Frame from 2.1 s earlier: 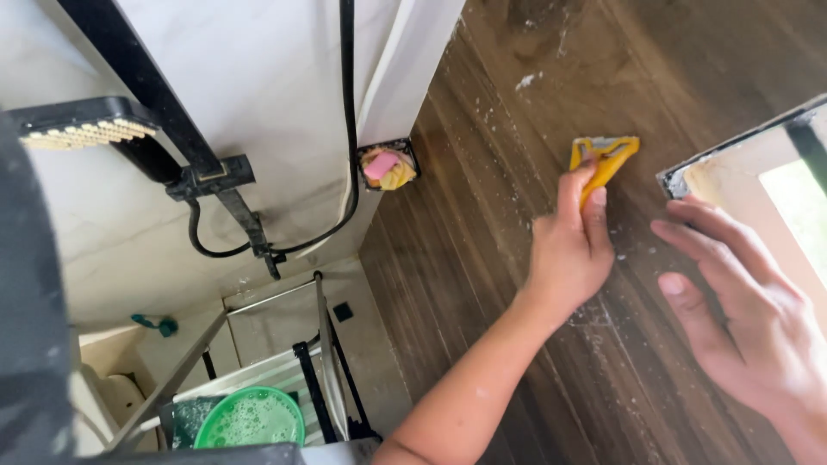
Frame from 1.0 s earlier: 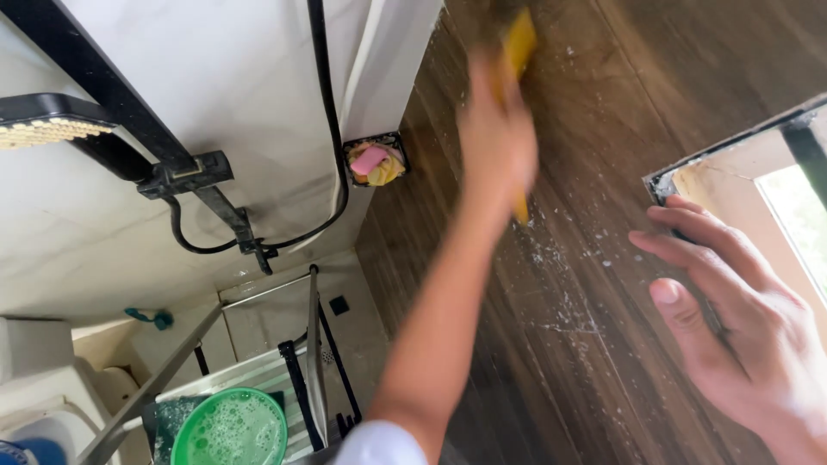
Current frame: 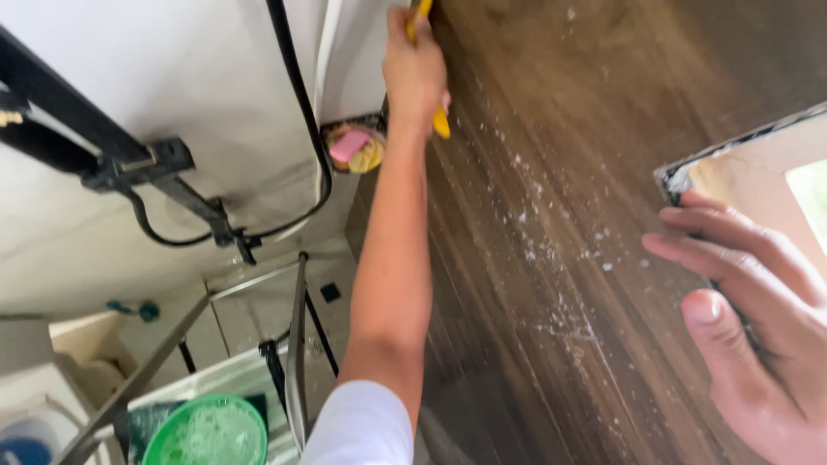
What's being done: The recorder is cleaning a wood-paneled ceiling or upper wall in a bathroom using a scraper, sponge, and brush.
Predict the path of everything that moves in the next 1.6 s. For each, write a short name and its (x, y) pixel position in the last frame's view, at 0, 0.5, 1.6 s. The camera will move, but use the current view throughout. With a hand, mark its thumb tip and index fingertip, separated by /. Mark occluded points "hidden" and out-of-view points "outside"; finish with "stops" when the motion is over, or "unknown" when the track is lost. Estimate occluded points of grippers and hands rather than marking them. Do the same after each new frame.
yellow scraper: (421, 39) (504, 281) (558, 350)
left hand: (414, 11)/(411, 6) (496, 266)/(488, 237) (543, 340)/(534, 309)
right hand: (697, 287)/(665, 238) (705, 288)/(671, 243) (739, 299)/(705, 268)

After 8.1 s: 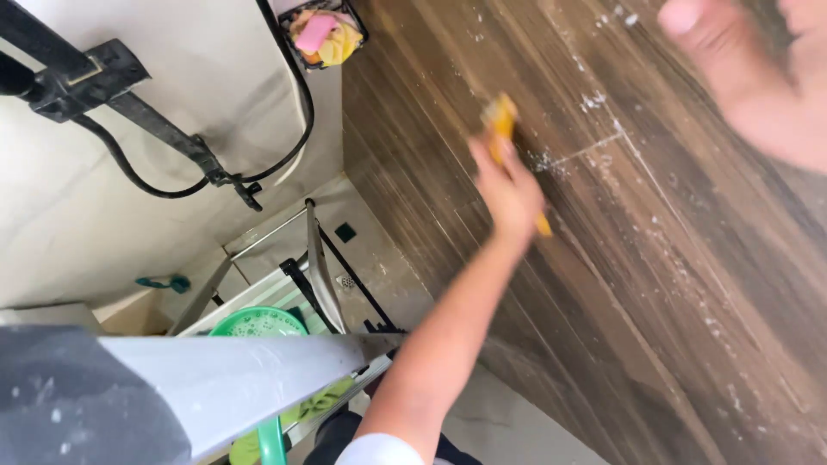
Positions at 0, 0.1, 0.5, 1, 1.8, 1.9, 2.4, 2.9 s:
yellow scraper: (505, 146) (495, 112) (567, 300) (632, 308) (627, 215) (627, 207) (612, 181) (611, 255)
left hand: (504, 138)/(491, 122) (506, 124)/(496, 113) (542, 305)/(556, 276) (473, 292)/(512, 288) (435, 303)/(468, 294) (432, 305)/(464, 294) (435, 306)/(464, 298) (442, 298)/(468, 289)

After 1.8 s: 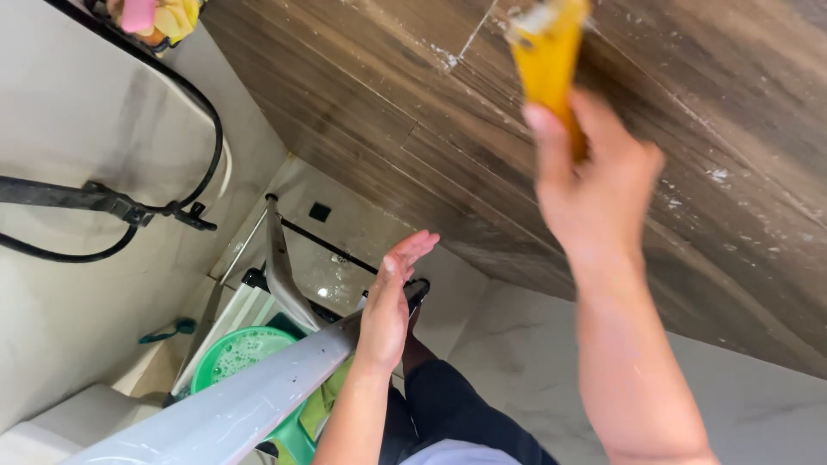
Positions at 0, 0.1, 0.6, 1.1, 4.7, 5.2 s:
yellow scraper: (550, 75) (547, 65) (520, 40) (570, 138) (807, 356) outside
right hand: (535, 111)/(554, 93) (535, 104)/(554, 85) (506, 66)/(525, 53) (564, 160)/(575, 143) (814, 369)/(786, 348) outside/(826, 363)

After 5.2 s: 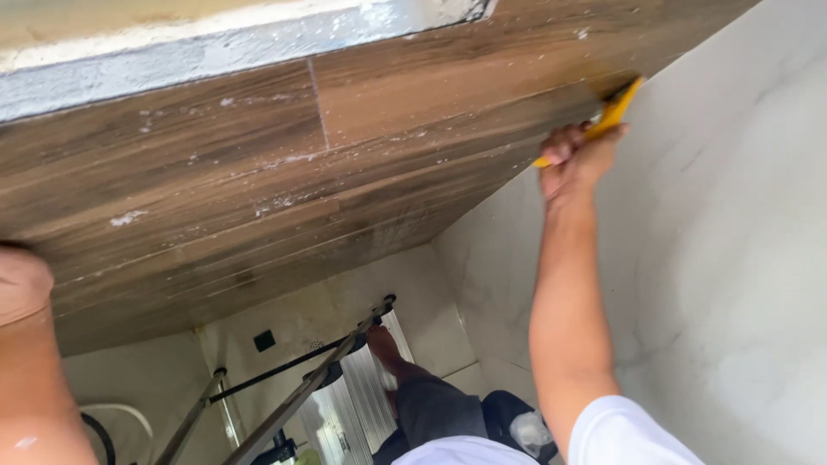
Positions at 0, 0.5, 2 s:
yellow scraper: (600, 124) (421, 184) (290, 184)
right hand: (615, 132)/(571, 139) (453, 188)/(413, 201) (286, 213)/(299, 191)

